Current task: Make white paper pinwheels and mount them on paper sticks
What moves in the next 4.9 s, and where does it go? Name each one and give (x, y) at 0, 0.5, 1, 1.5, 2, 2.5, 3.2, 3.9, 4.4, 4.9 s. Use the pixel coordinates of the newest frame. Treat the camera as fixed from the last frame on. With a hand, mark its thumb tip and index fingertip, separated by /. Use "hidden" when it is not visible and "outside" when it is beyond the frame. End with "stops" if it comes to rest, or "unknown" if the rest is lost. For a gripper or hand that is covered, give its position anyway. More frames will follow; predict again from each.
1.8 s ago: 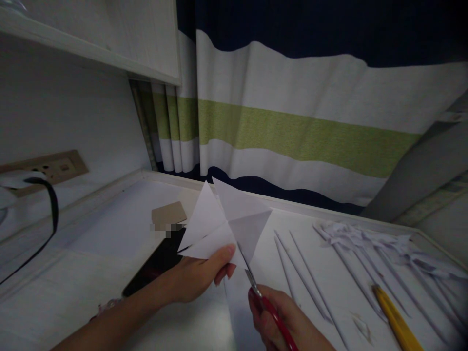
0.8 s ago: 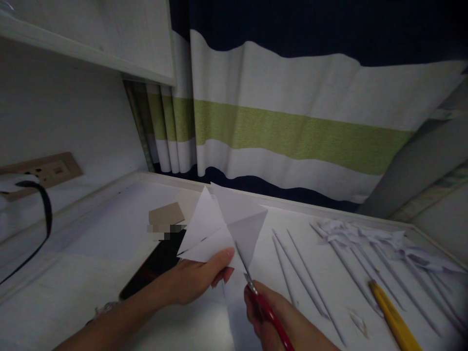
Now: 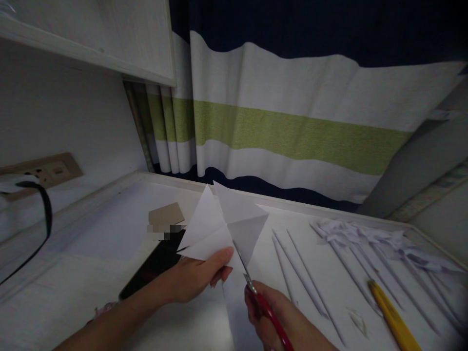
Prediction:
white paper square with diagonal cuts: (225, 225) (229, 229) (229, 229) (228, 231) (230, 234) (232, 237) (232, 237) (226, 230) (245, 271) (260, 258)
red-handled scissors: (258, 295) (258, 297) (258, 298) (256, 298) (257, 300) (258, 300) (260, 303) (256, 301) (305, 250) (308, 258)
left hand: (231, 248)/(218, 283) (234, 253)/(217, 285) (229, 250)/(219, 281) (226, 245)/(223, 271) (228, 249)/(221, 281) (229, 251)/(228, 277) (230, 252)/(228, 279) (224, 243)/(222, 267) (236, 285)/(246, 294) (246, 329)/(225, 317)
right hand: (246, 335)/(255, 322) (245, 340)/(255, 324) (242, 327)/(257, 322) (233, 317)/(243, 319) (241, 329)/(245, 324) (244, 334)/(248, 328) (255, 308)/(253, 334) (250, 316)/(258, 335) (296, 253)/(283, 259) (281, 268)/(297, 280)

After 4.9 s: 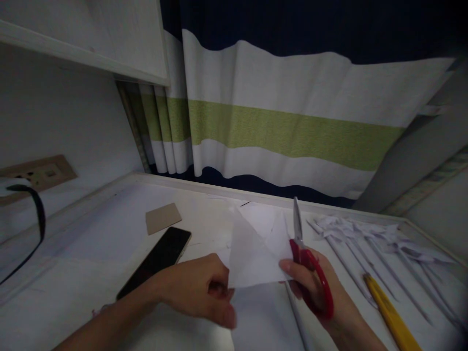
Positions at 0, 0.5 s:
white paper square with diagonal cuts: (256, 255) (247, 266)
red-handled scissors: (303, 253) (284, 272)
left hand: (241, 325)/(221, 314) (253, 284)/(247, 327)
right hand: (276, 264)/(292, 275) (256, 275)/(261, 285)

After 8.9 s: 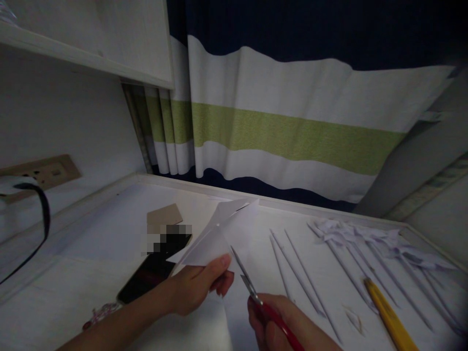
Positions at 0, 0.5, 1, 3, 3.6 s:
left hand: (228, 255)/(217, 296) (228, 255)/(216, 294) (229, 257)/(215, 298) (233, 264)/(215, 296) (227, 247)/(215, 275)

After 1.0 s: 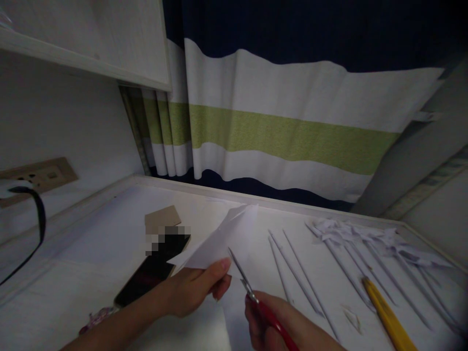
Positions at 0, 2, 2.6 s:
left hand: (226, 258)/(212, 299) (231, 265)/(213, 297) (225, 248)/(213, 276)
right hand: (264, 331)/(246, 337) (243, 333)/(259, 331) (252, 324)/(254, 326)

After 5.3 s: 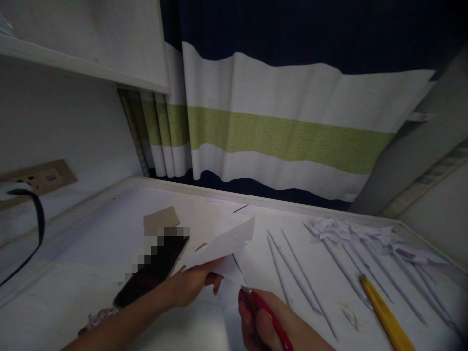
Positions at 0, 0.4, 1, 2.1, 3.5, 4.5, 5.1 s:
white paper square with diagonal cuts: (223, 248) (226, 252) (230, 257) (233, 276) stops
red-handled scissors: (253, 297) (253, 298) (268, 305) (273, 307) stops
small paper scrap: (350, 316) (350, 316) (350, 316) (350, 316) (346, 308) (325, 318) (267, 319)
right hand: (256, 307)/(241, 323) (242, 318)/(247, 328) (276, 316)/(273, 305) (327, 348)/(321, 335) (357, 310)/(349, 305) (336, 326)/(332, 319) (281, 333)/(276, 324)

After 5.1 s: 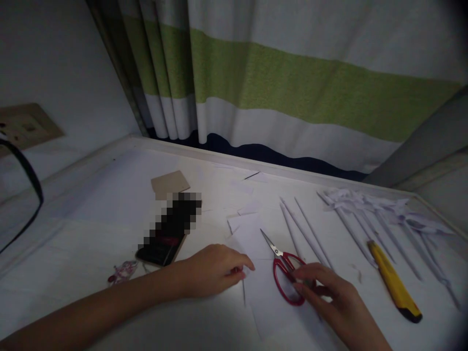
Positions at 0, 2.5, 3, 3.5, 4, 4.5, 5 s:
black charging cable: (38, 207) hidden outside outside outside outside outside

